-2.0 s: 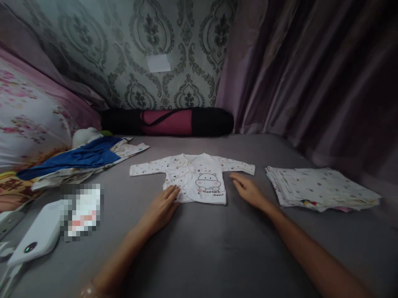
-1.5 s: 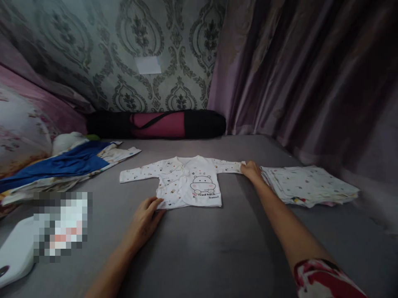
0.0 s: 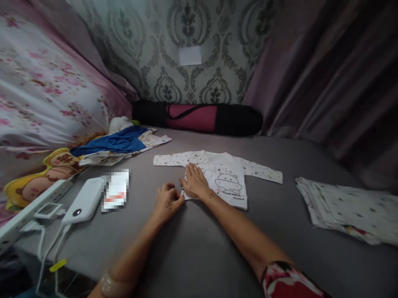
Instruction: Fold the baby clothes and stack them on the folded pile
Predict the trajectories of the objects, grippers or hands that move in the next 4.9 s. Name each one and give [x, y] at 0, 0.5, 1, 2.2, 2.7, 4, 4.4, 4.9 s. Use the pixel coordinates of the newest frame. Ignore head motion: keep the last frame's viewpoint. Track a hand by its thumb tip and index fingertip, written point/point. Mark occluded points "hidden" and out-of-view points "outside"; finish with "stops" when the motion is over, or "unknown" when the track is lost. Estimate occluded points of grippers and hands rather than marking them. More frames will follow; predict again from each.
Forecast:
left hand: [183, 196]/[180, 200] [209, 178]/[208, 180] [246, 180]/[245, 175] [249, 174]/[242, 160] [247, 174]/[242, 158] [213, 159]/[216, 154] [211, 161]/[213, 156] [210, 160]/[211, 155]
right hand: [180, 178]/[186, 166] [285, 170]/[284, 176] [278, 170]/[278, 173] [277, 158]/[280, 157] [254, 155]/[253, 153] [232, 161]/[233, 154] [229, 162]/[236, 157] [235, 154]/[235, 154]

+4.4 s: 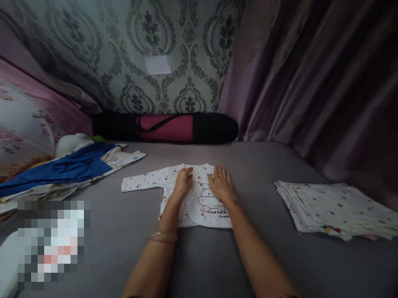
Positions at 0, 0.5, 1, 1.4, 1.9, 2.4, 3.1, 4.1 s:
left hand: [190, 175]/[193, 169] [189, 174]/[190, 168] [187, 171]/[186, 165] [153, 171]/[154, 170] [138, 175]/[140, 174] [129, 182]/[123, 185] [129, 163]/[131, 163] [169, 169]/[172, 163]
right hand: [210, 174]/[216, 167] [215, 165]/[215, 164] [207, 177]/[210, 168] [194, 181]/[194, 172] [182, 183]/[187, 171] [182, 183]/[186, 172] [161, 181]/[166, 169] [192, 164]/[187, 169]

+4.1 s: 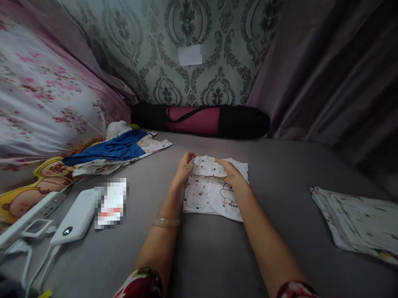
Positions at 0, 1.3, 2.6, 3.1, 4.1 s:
left hand: [194, 159]/[197, 154] [198, 170]/[200, 172] [199, 166]/[203, 159] [205, 168]/[203, 161] [206, 175]/[203, 165]
right hand: [217, 158]/[211, 162] [204, 156]/[204, 161] [203, 169]/[203, 160] [209, 169]/[213, 160] [233, 175]/[237, 166]

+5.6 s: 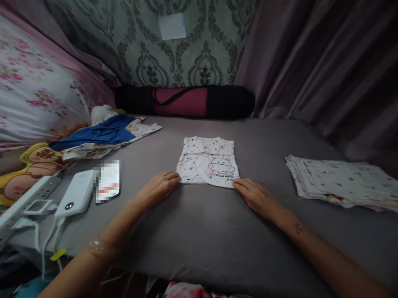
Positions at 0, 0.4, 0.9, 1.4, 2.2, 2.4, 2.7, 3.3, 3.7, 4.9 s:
white patterned baby shirt: [208, 161] [208, 161] [208, 161] [208, 161] [211, 148] [210, 148] stops
left hand: [178, 184]/[183, 183] [176, 179]/[184, 172] [178, 178]/[186, 171] [180, 174]/[186, 174] [189, 139]/[189, 141] [188, 138]/[188, 139] [188, 138]/[187, 139] [199, 139]/[198, 138] [206, 147]/[203, 139] [206, 143]/[202, 137]
right hand: [243, 190]/[231, 187] [243, 184]/[230, 182] [238, 182]/[225, 168] [235, 180]/[225, 177] [230, 141]/[231, 143] [231, 140]/[232, 142] [230, 139]/[232, 141] [218, 139]/[218, 137] [207, 149]/[205, 140] [209, 146]/[208, 138]

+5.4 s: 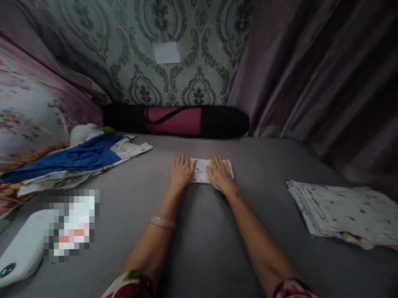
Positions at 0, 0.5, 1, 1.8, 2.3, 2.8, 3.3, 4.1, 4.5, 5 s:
left hand: [195, 164]/[188, 158] [186, 166]/[180, 159] [180, 161]/[179, 155] [167, 156]/[168, 155] [166, 157]/[168, 155] [190, 161]/[193, 157] [194, 166]/[190, 159] [183, 163]/[183, 159] [181, 157]/[183, 155] [178, 172]/[185, 173]
right hand: [208, 168]/[211, 160] [218, 168]/[223, 160] [205, 170]/[203, 162] [188, 168]/[191, 159] [172, 169]/[177, 158] [197, 168]/[199, 159] [210, 169]/[215, 161] [225, 164]/[225, 160] [230, 160]/[227, 159] [240, 176]/[230, 176]

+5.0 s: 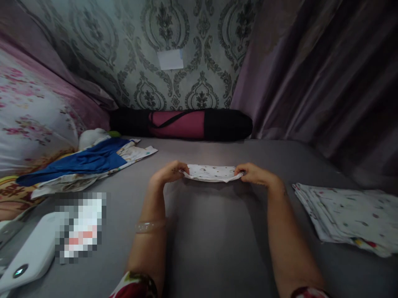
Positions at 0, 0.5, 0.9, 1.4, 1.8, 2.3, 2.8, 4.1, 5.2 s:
white patterned baby shirt: [211, 173] [210, 180] [211, 178] [210, 178] [210, 178] [210, 178] [210, 178] [210, 178] [212, 182]
left hand: [182, 176]/[189, 176] [194, 171]/[200, 168] [207, 174]/[205, 167] [208, 173]/[205, 164] [207, 173]/[203, 164] [196, 170]/[191, 162] [166, 153]/[176, 153] [196, 163]/[199, 162] [185, 170]/[181, 172]
right hand: [244, 179]/[234, 179] [222, 171]/[217, 165] [208, 178]/[207, 166] [211, 175]/[210, 164] [213, 174]/[214, 164] [223, 171]/[227, 163] [207, 170]/[209, 161] [198, 170]/[202, 160] [238, 175]/[240, 175]

